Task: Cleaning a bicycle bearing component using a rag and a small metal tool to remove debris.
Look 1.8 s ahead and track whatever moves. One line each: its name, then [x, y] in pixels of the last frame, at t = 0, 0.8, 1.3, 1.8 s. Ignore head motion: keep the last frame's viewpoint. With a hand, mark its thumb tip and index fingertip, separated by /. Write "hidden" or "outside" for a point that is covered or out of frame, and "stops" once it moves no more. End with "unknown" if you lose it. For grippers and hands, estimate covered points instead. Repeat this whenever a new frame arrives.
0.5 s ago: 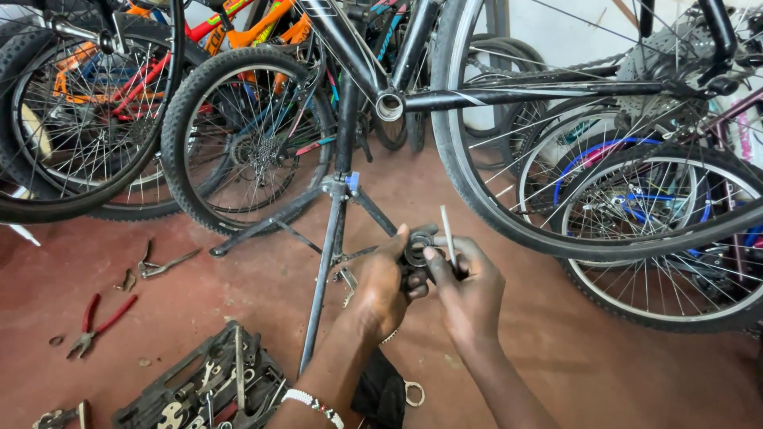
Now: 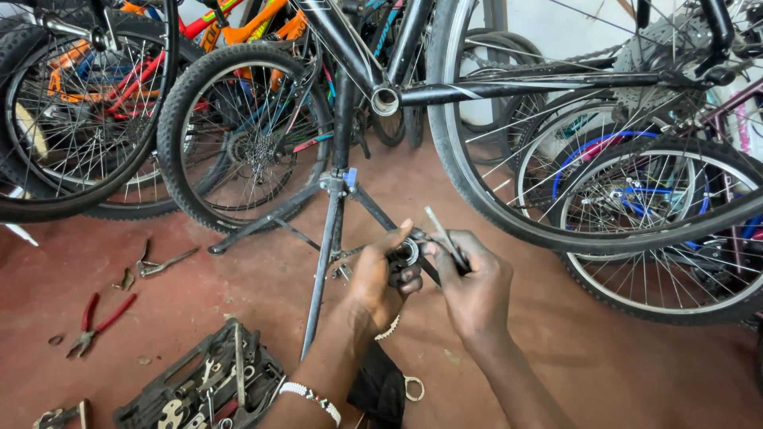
thin metal tool: [451, 245] [438, 284] [427, 341] [414, 406]
metal bearing ring: [408, 251] [411, 249] [395, 320] [378, 371]
black bearing cup: [404, 256] [392, 267] [383, 331] hidden
left hand: [409, 216]/[416, 238] [401, 244]/[397, 253] [382, 311]/[381, 324] [367, 367]/[365, 380]
right hand: [437, 251]/[434, 243] [427, 250]/[420, 256] [409, 314]/[408, 319] [397, 385]/[408, 388]

